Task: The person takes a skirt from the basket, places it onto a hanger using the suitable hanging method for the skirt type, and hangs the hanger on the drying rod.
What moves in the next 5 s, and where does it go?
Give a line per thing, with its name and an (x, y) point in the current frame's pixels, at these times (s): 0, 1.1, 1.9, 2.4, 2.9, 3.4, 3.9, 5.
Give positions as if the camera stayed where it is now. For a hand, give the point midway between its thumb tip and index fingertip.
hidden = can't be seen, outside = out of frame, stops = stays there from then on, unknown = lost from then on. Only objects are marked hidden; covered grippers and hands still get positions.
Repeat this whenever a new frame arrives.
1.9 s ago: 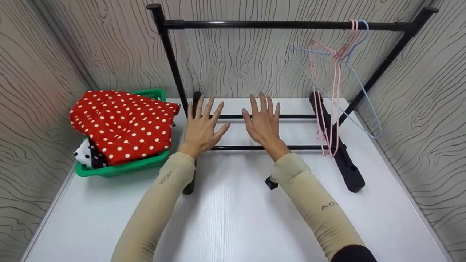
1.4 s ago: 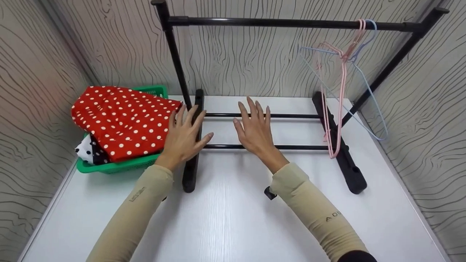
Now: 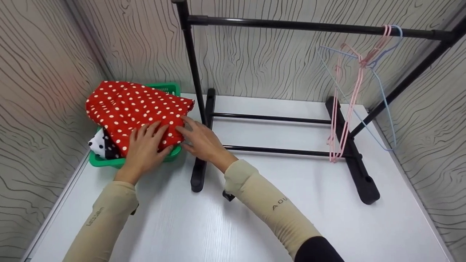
red polka-dot skirt: (137, 114) (140, 106) (137, 116) (132, 122) (135, 119) (134, 123) (132, 126) (157, 129)
left hand: (175, 144) (160, 130) (176, 140) (173, 139) (168, 136) (180, 140) (188, 142) (164, 135)
right hand: (184, 142) (181, 123) (185, 133) (194, 133) (188, 133) (186, 140) (192, 142) (219, 136)

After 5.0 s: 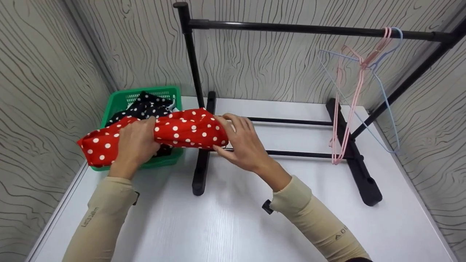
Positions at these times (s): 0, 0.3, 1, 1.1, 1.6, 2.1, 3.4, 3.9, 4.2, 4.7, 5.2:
red polka-dot skirt: (159, 132) (160, 130) (162, 132) (162, 131) (173, 128) (191, 126) (215, 128) (217, 128) (217, 127) (217, 128) (221, 130)
light blue wire hanger: (367, 87) (367, 87) (367, 87) (367, 87) (371, 88) (383, 89) (421, 129) (438, 150) (416, 152) (386, 159) (344, 161)
left hand: (166, 139) (168, 136) (169, 138) (169, 138) (180, 132) (195, 131) (218, 132) (219, 134) (219, 133) (219, 134) (224, 136)
right hand: (220, 139) (245, 158) (380, 113) (393, 111) (402, 116) (414, 116) (454, 168) outside (464, 198) (420, 196) (373, 190)

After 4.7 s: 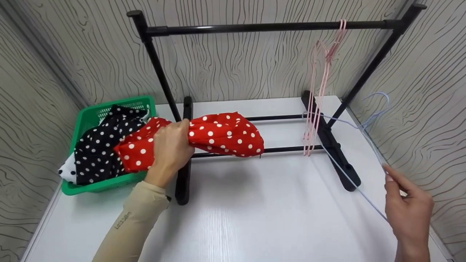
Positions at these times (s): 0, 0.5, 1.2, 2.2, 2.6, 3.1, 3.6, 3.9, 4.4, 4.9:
red polka-dot skirt: (193, 135) (197, 136) (208, 140) (213, 143) (216, 143) (222, 146) (233, 149) (239, 153) (238, 150) (237, 157)
light blue wire hanger: (357, 146) (320, 152) (292, 155) (262, 139) (256, 137) (244, 137) (238, 133) (240, 132) (240, 126) (237, 127)
left hand: (196, 141) (201, 141) (213, 145) (217, 147) (219, 148) (225, 148) (235, 154) (246, 161) (247, 155) (252, 160)
right hand: (391, 176) (350, 176) (315, 175) (287, 164) (283, 164) (270, 165) (261, 163) (262, 161) stops

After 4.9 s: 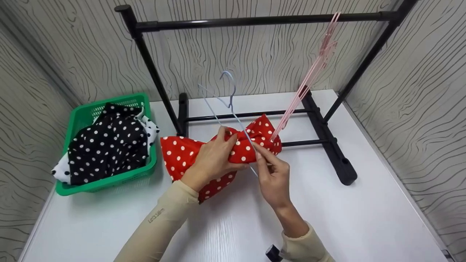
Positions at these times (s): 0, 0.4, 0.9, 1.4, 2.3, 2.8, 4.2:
red polka-dot skirt: (233, 154) (227, 159) (224, 153) (211, 157) (215, 150) (212, 152) (198, 149)
light blue wire hanger: (232, 124) (233, 123) (231, 128) (225, 133) (234, 120) (231, 122) (231, 124)
left hand: (248, 156) (249, 152) (237, 129) (218, 120) (207, 126) (205, 123) (187, 114)
right hand: (259, 156) (261, 155) (260, 159) (263, 166) (268, 154) (267, 157) (280, 148)

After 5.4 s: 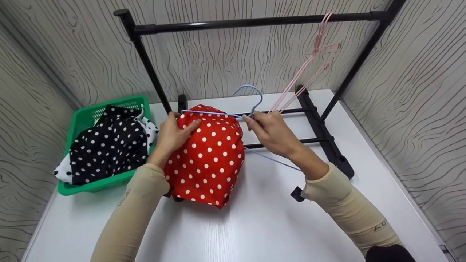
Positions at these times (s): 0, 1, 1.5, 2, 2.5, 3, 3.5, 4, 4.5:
red polka-dot skirt: (206, 156) (208, 154) (213, 153) (224, 163) (236, 181) (216, 163) (211, 159) (199, 149) (227, 156)
left hand: (196, 125) (194, 124) (201, 136) (221, 140) (240, 147) (207, 126) (193, 118) (253, 164) (236, 138)

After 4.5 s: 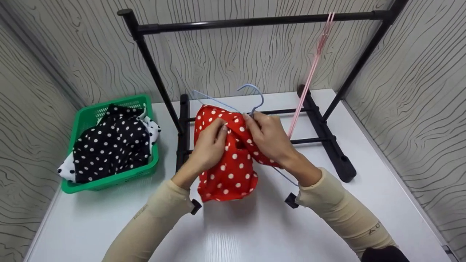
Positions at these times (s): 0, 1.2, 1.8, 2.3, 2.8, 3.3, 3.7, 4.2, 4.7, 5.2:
red polka-dot skirt: (229, 155) (222, 159) (225, 158) (222, 163) (230, 169) (229, 165) (238, 166) (246, 173) (221, 169) (224, 172)
left hand: (238, 137) (252, 142) (238, 151) (243, 137) (251, 137) (256, 152) (206, 112) (221, 128) (183, 106) (200, 119)
right hand: (251, 131) (250, 130) (259, 124) (249, 130) (244, 131) (251, 124) (254, 124) (251, 123) (257, 133) (259, 127)

